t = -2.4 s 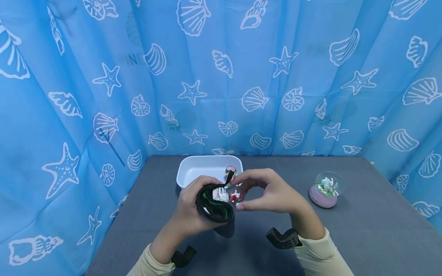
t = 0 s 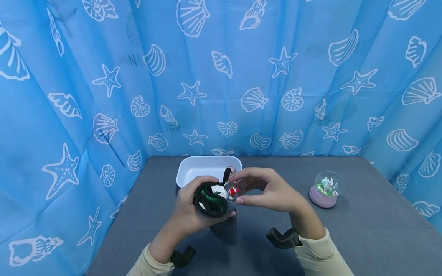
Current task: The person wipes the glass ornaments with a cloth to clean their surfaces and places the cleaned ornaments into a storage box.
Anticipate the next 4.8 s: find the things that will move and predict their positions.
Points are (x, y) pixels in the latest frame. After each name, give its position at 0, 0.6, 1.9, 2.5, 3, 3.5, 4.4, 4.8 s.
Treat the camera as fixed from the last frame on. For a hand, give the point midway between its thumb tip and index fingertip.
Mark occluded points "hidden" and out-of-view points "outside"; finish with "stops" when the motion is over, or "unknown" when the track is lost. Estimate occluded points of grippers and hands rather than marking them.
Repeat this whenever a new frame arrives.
left hand: (229, 197) (230, 193) (227, 189) stops

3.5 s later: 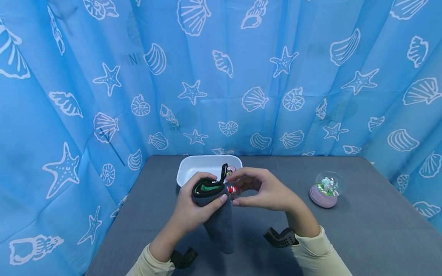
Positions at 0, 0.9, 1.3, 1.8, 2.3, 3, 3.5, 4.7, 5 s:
dark gray and green cloth: (214, 209) (214, 209) (214, 209) (212, 207) (203, 205) (197, 211) (204, 216) stops
small snow globe with white base: (231, 189) (230, 186) (230, 185) (237, 174) (233, 165) (219, 174) (219, 178) stops
left hand: (225, 188) (227, 190) (226, 190) (224, 188) (212, 184) (209, 198) (216, 203) (212, 201) (212, 202)
right hand: (236, 191) (238, 185) (238, 182) (248, 169) (242, 164) (221, 171) (222, 176) stops

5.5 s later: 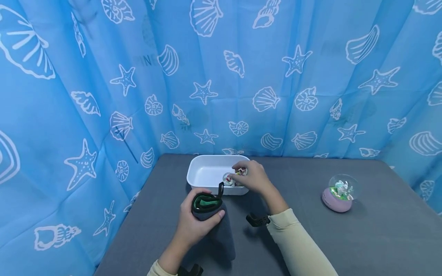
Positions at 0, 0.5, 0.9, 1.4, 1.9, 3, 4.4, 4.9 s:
large snow globe with pink base: (339, 193) (339, 193) (339, 193) (339, 193) (339, 193) (338, 196) (297, 195) (274, 211)
left hand: (221, 200) (221, 201) (221, 201) (224, 203) (226, 205) (230, 209) stops
right hand: (235, 172) (243, 162) (265, 162) (304, 168) (342, 172) (348, 193) (306, 197) (288, 209)

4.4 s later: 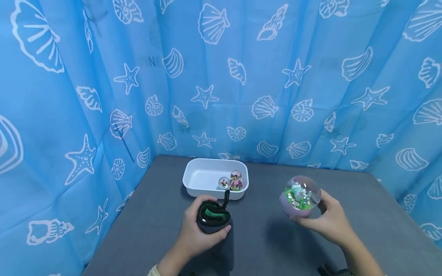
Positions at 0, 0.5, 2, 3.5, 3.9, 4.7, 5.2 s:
dark gray and green cloth: (213, 220) (212, 222) (209, 223) (206, 221) (203, 219) stops
large snow globe with pink base: (300, 197) (282, 211) (242, 222) (240, 218) (236, 219) stops
left hand: (228, 212) (226, 214) (229, 218) (226, 214) (221, 211) (217, 206) (217, 207)
right hand: (300, 203) (284, 214) (247, 225) (248, 219) stops

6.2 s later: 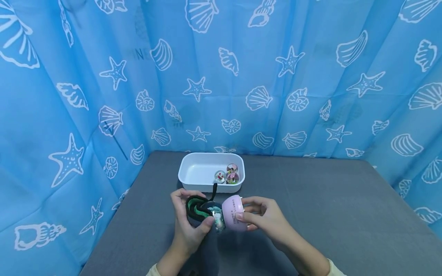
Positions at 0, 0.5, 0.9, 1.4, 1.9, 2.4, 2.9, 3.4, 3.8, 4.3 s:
dark gray and green cloth: (199, 214) (201, 216) (208, 210) (208, 215) (214, 220) (210, 220) (208, 218) stops
large snow globe with pink base: (225, 215) (226, 214) (233, 206) (231, 206) (238, 214) (236, 216) (234, 214) stops
left hand: (205, 203) (206, 209) (214, 199) (224, 208) (230, 214) (227, 213) (225, 210) (222, 210) stops
right hand: (243, 207) (243, 206) (250, 200) (251, 199) (252, 210) (249, 213) (247, 213) (245, 207) (242, 205) (242, 212)

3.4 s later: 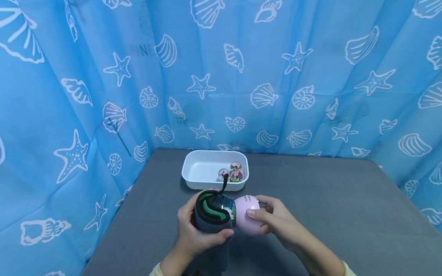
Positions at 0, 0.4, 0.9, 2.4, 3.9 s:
dark gray and green cloth: (211, 215) (207, 216) (209, 217) (213, 221) (214, 225)
right hand: (250, 206) (247, 204) (247, 211) (251, 212) (253, 215)

